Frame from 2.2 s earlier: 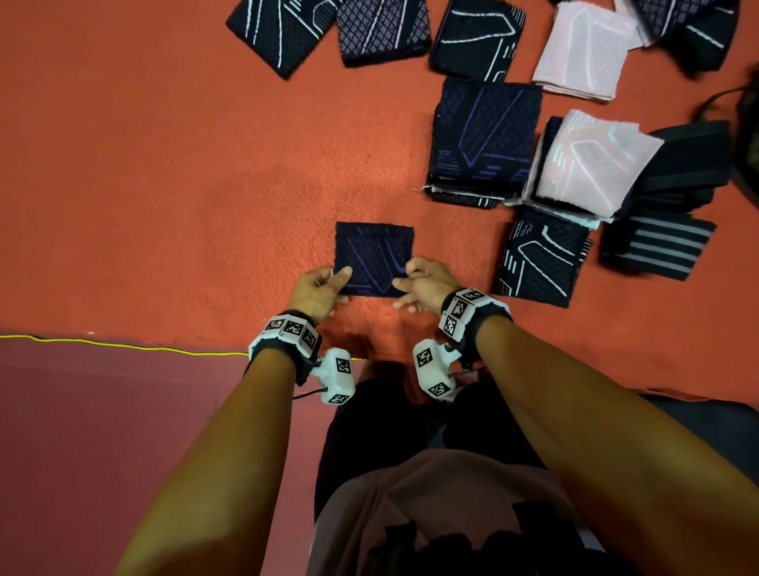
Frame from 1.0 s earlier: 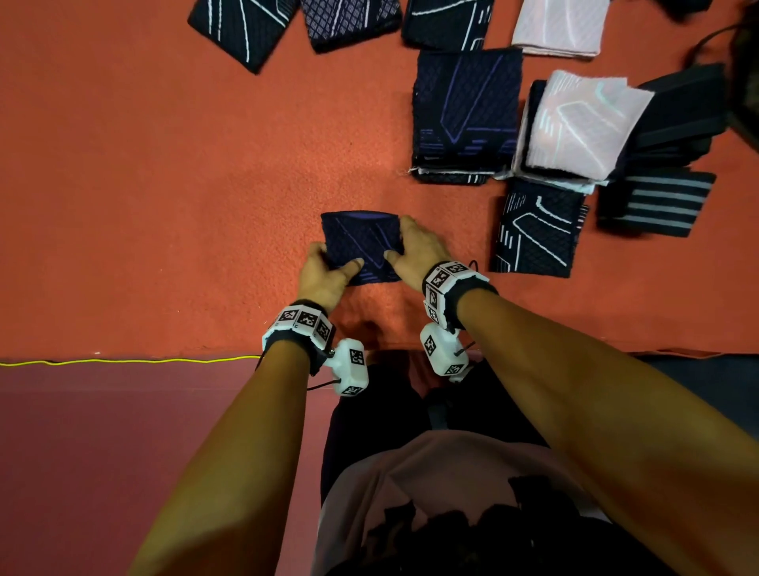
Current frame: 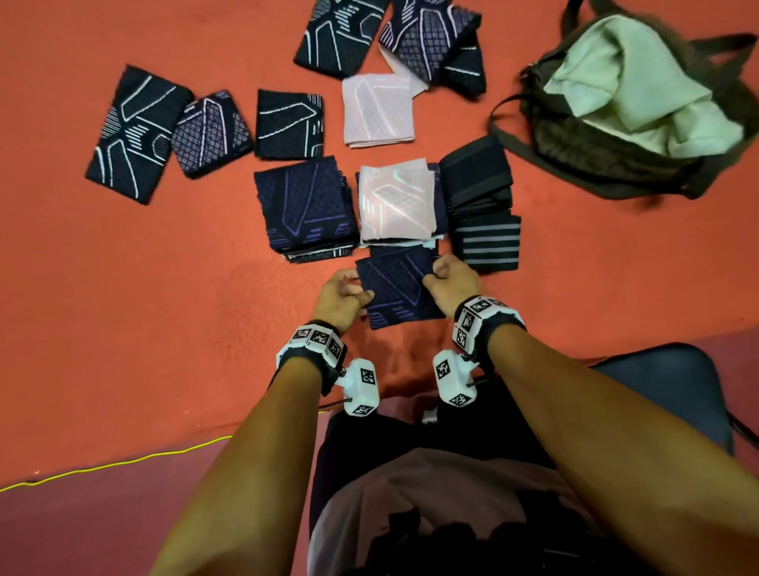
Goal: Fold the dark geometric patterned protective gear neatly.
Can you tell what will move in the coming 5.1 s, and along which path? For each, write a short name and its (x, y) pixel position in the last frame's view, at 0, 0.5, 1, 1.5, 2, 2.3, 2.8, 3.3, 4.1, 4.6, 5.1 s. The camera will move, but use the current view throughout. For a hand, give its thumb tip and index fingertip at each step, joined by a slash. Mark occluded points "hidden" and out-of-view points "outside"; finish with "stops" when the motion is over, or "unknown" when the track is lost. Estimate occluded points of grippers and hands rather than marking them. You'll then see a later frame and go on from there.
navy sleeve with purple lines: (398, 285) (403, 286) (420, 272) stops
black sleeve with white lines: (139, 133) (139, 133) (139, 133) (139, 133) (139, 133) (149, 133) (142, 140) (178, 226) (283, 308) (309, 308) (314, 304)
left hand: (369, 295)/(364, 279) (367, 290)/(366, 284) (308, 272)/(305, 276) (146, 230)/(148, 225) (114, 185)/(113, 181) (117, 183)/(111, 173) (112, 195)/(108, 183) (189, 289)/(185, 278) (326, 350)/(335, 345) (298, 338)/(302, 329) (270, 323)/(248, 308)
right hand: (428, 276)/(433, 272) (431, 278)/(437, 278) (335, 270)/(339, 274) (179, 203)/(182, 207) (146, 166)/(152, 158) (150, 170)/(159, 154) (155, 173)/(154, 147) (212, 248)/(199, 246) (340, 306)/(324, 311) (346, 308)/(345, 275) (298, 316)/(292, 309)

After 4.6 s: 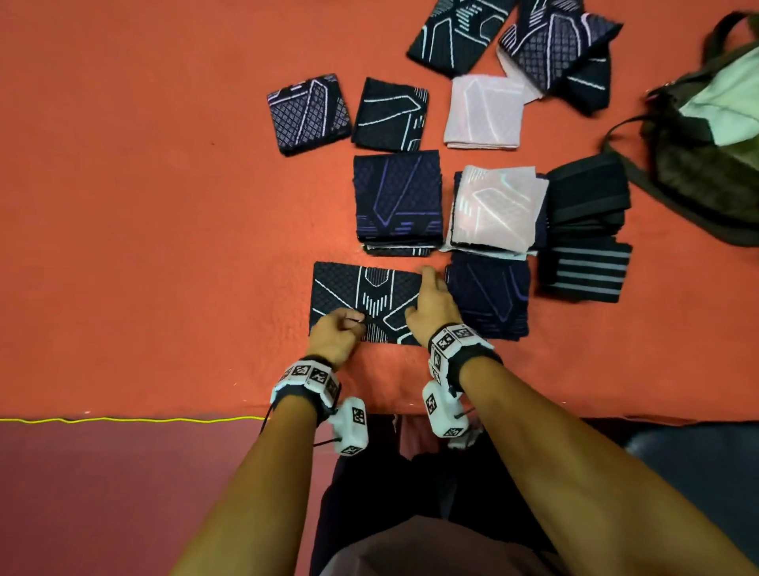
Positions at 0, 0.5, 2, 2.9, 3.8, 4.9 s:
black sleeve with white lines: (374, 304) (376, 300) (408, 292) (406, 302) (420, 283) (488, 296)
left hand: (358, 331)/(365, 323) (333, 311)/(312, 293) (411, 322)/(417, 323) (388, 313)/(393, 295) (390, 276)/(385, 266) (460, 290)/(450, 276)
right hand: (415, 310)/(418, 276) (364, 309)/(358, 301) (427, 296)/(421, 278) (414, 299)/(416, 273) (452, 269)/(456, 276) (513, 291)/(530, 291)

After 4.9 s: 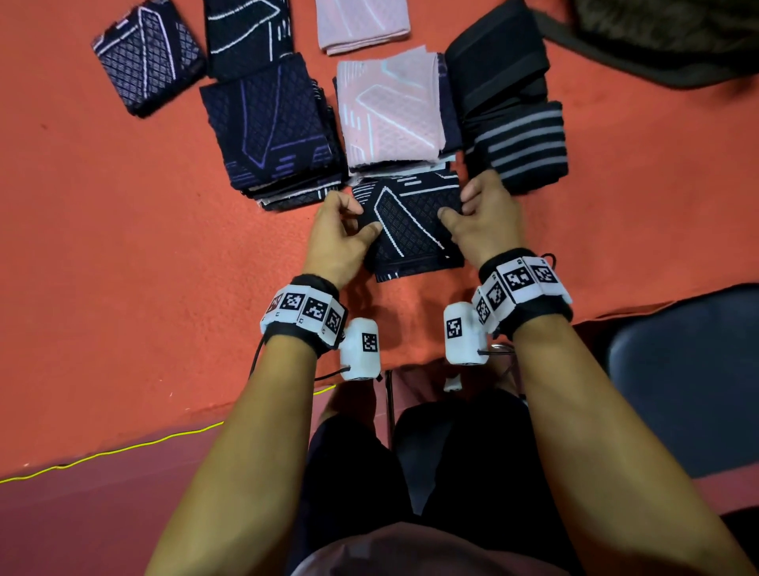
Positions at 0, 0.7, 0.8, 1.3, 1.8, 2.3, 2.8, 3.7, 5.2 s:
black sleeve with white lines: (410, 222) (404, 222) (400, 222) (397, 223) stops
smaller black sleeve with white lines: (248, 33) (248, 33) (248, 33) (248, 33) (248, 33) (248, 33) (250, 31) (226, 6) (300, 255)
left hand: (380, 224)/(361, 210) (385, 228)/(373, 207) (385, 231)/(373, 210) (378, 231)/(371, 213) (302, 162)/(314, 152) (162, 85)/(168, 72) (226, 74)/(226, 54) (188, 58)/(174, 2) (261, 257)/(271, 276)
right hand: (438, 208)/(456, 203) (410, 212)/(412, 205) (410, 218)/(412, 210) (409, 220)/(412, 211) (331, 152)/(328, 164) (235, 34)/(241, 33) (267, 54)/(265, 44) (276, 51)/(257, 1) (330, 249)/(332, 248)

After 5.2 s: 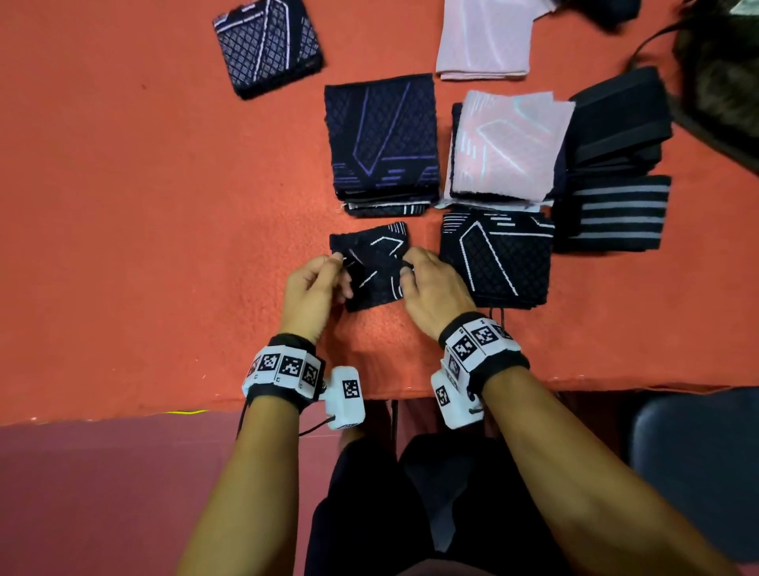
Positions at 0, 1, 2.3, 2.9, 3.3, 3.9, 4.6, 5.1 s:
smaller black sleeve with white lines: (374, 266) (379, 280) (366, 284) (388, 268) (394, 262) (398, 258) (391, 250) (391, 250)
left hand: (337, 261)/(350, 282) (351, 281)/(341, 266) (343, 277)/(346, 276) (368, 248)/(356, 247) (386, 250)/(367, 229) (392, 249)/(378, 226) (343, 237)/(350, 226) (266, 129)/(257, 107)
right hand: (406, 266)/(405, 264) (396, 267)/(410, 246) (390, 250)/(393, 249) (414, 256)/(411, 229) (420, 262)/(408, 244) (420, 259)/(402, 245) (381, 233)/(368, 231) (287, 71)/(286, 72)

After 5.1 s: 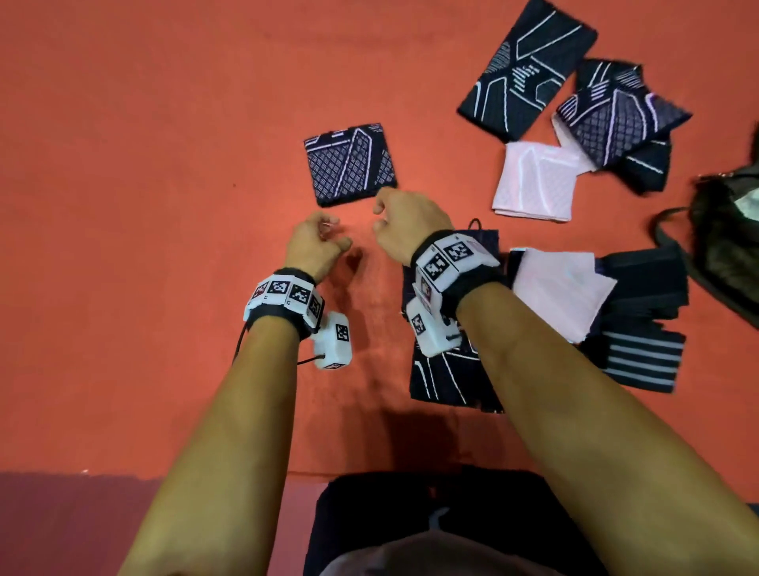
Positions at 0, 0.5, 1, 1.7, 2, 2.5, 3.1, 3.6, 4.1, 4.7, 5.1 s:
purple lattice-patterned sleeve: (350, 164) (350, 167) (344, 199) (356, 348) (356, 345) (357, 345) (352, 345) (364, 318) (365, 331) (359, 332) (355, 339)
left hand: (346, 243)/(340, 225) (331, 193)/(326, 161) (325, 226)/(333, 197) (334, 383)/(322, 324) (328, 385)/(327, 331) (333, 356)/(339, 365) (331, 347)/(340, 330) (340, 328)/(339, 295) (339, 324)/(340, 336) (325, 341)/(319, 311) (325, 350)/(321, 334)
right hand: (382, 218)/(378, 213) (361, 190)/(372, 158) (352, 209)/(352, 184) (382, 368)/(373, 344) (396, 374)/(375, 348) (388, 359)/(389, 317) (385, 350)/(383, 334) (388, 343)/(388, 350) (401, 339)/(400, 352) (392, 332)/(391, 332) (391, 334)/(390, 330)

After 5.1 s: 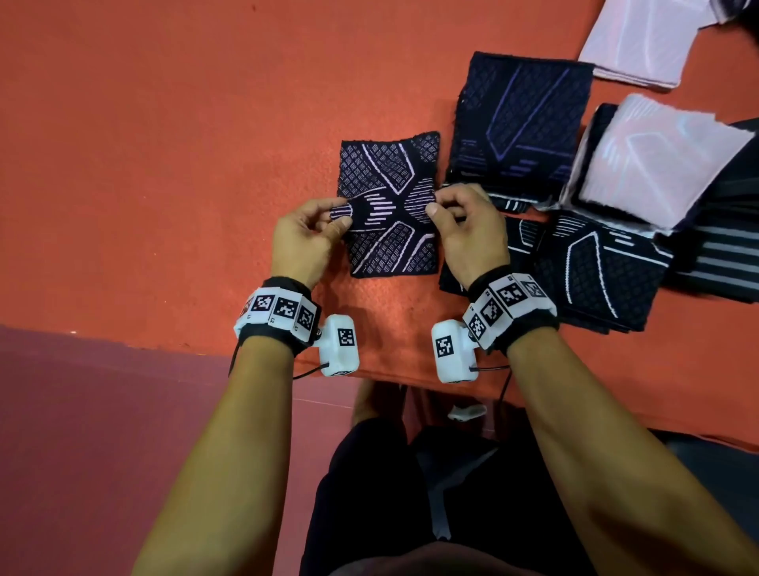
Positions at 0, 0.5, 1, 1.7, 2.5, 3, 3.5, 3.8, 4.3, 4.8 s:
purple lattice-patterned sleeve: (387, 207) (391, 219) (409, 235) (479, 249) (477, 254) (491, 257) stops
left hand: (347, 221)/(345, 201) (345, 229)/(344, 216) (372, 191)/(360, 182) (437, 232)/(438, 221) (464, 258)/(462, 217) (481, 234)/(484, 226) (597, 160)/(596, 146) (662, 66)/(657, 37) outside outside
right hand: (431, 206)/(430, 203) (436, 215)/(436, 211) (472, 191)/(475, 207) (532, 226)/(535, 212) (504, 260)/(499, 244) (529, 267)/(515, 256) (637, 175)/(620, 159) (722, 102)/(711, 77) outside outside

